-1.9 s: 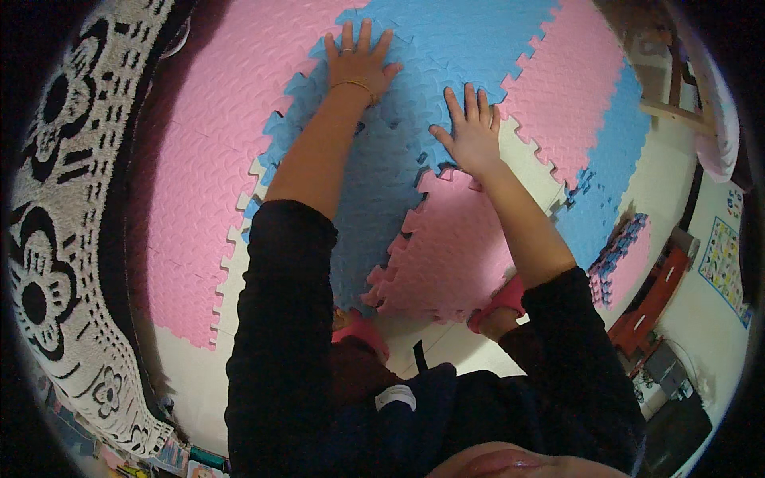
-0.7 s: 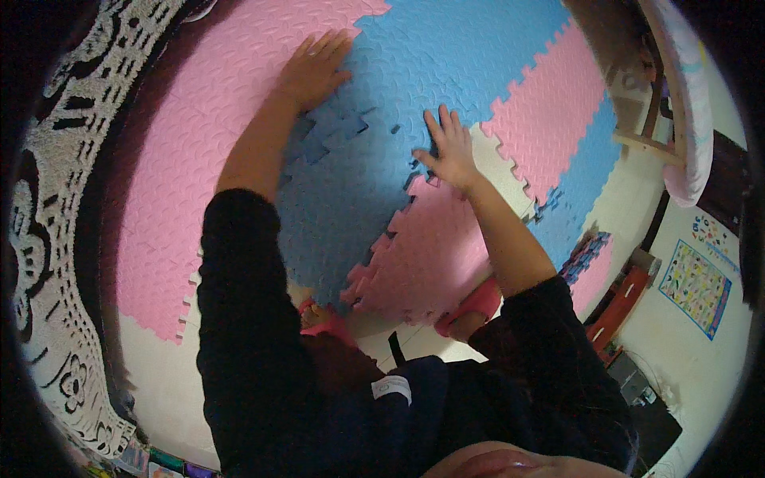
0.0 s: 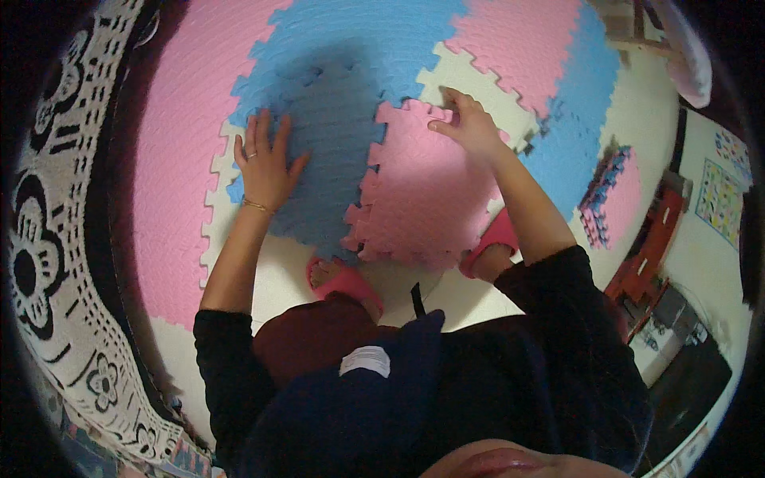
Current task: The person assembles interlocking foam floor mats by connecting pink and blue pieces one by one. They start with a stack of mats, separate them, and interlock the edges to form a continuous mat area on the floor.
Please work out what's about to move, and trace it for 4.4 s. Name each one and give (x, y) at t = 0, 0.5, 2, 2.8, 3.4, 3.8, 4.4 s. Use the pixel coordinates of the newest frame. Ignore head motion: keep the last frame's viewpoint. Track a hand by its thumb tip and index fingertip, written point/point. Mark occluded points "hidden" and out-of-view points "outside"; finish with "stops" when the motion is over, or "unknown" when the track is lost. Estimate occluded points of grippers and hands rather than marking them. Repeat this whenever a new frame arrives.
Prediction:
pink foam mat tile: (424, 182) (463, 133) (491, 131) (494, 130) (513, 140) stops
blue foam mat tile: (311, 161) (320, 158) (353, 163) stops
blue foam mat tile: (559, 167) (559, 167) (559, 167) (559, 167) (558, 177) (532, 171) (532, 204)
left hand: (304, 155)/(289, 117) (332, 186)/(344, 158) (413, 112)/(401, 84) (413, 110)/(401, 82) (447, 123)/(450, 96) (513, 176)/(509, 151) (521, 183)/(507, 151)
right hand: (432, 127)/(449, 95) (480, 85)/(499, 65) (504, 144)/(522, 123) (491, 135)/(501, 113) (537, 159)/(545, 151) (561, 191)/(571, 193) (563, 232)/(554, 226)

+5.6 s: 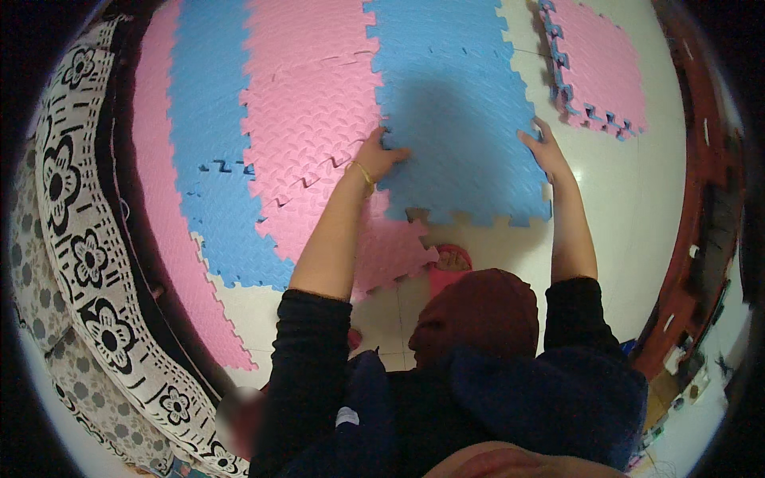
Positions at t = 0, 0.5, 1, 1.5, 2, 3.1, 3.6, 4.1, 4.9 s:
pink foam mat tile: (359, 233) (359, 233) (359, 233) (359, 233) (359, 233) (333, 264) (346, 258) (357, 253) (357, 253)
blue foam mat tile: (229, 227) (229, 227) (229, 227) (229, 227) (229, 227) (229, 227) (229, 227) (229, 227) (231, 254)
blue foam mat tile: (460, 141) (448, 145) (454, 113) stops
blue foam mat tile: hidden hidden (372, 222) (356, 225) (306, 73) hidden hidden outside outside
left hand: (410, 151)/(389, 130) (394, 158)/(375, 138) (314, 252)/(311, 232) (306, 268)/(299, 255) (219, 139)/(218, 129) (269, 270)/(275, 277) (285, 257)/(280, 263) (233, 335)/(230, 335) (252, 270)/(254, 262)
right hand: (519, 132)/(533, 117) (499, 141)/(521, 121) (394, 114)/(387, 87) (345, 86)/(348, 51) (387, 97)/(388, 73) (389, 232)/(398, 219) (398, 224)/(413, 218) (340, 197)/(341, 178) (233, 185)/(245, 143)

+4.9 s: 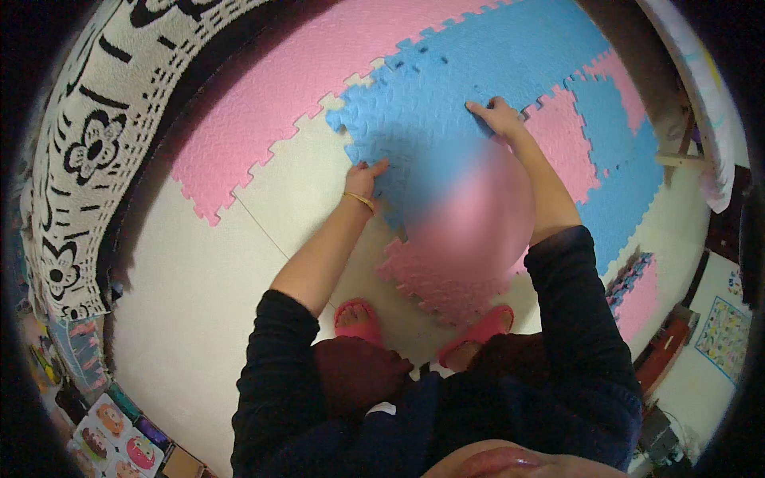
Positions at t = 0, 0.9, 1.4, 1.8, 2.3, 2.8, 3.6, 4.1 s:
blue foam mat tile: (418, 131) (372, 169) (369, 161) (370, 161) (368, 158) (374, 152) stops
blue foam mat tile: (400, 125) (251, 228) stops
left hand: (386, 158)/(382, 153) (330, 191)/(289, 168) (339, 181)/(303, 164) (340, 183)/(311, 162) (366, 126)/(349, 95) (389, 74)/(377, 45) (388, 191)/(383, 160) (440, 168)/(445, 139)
right hand: (466, 105)/(493, 102) (413, 130)/(426, 101) (408, 125)/(418, 102) (408, 118)/(416, 93) (391, 113)/(381, 87) (393, 220)/(402, 179) (403, 181)/(433, 146) (516, 228)/(525, 227)

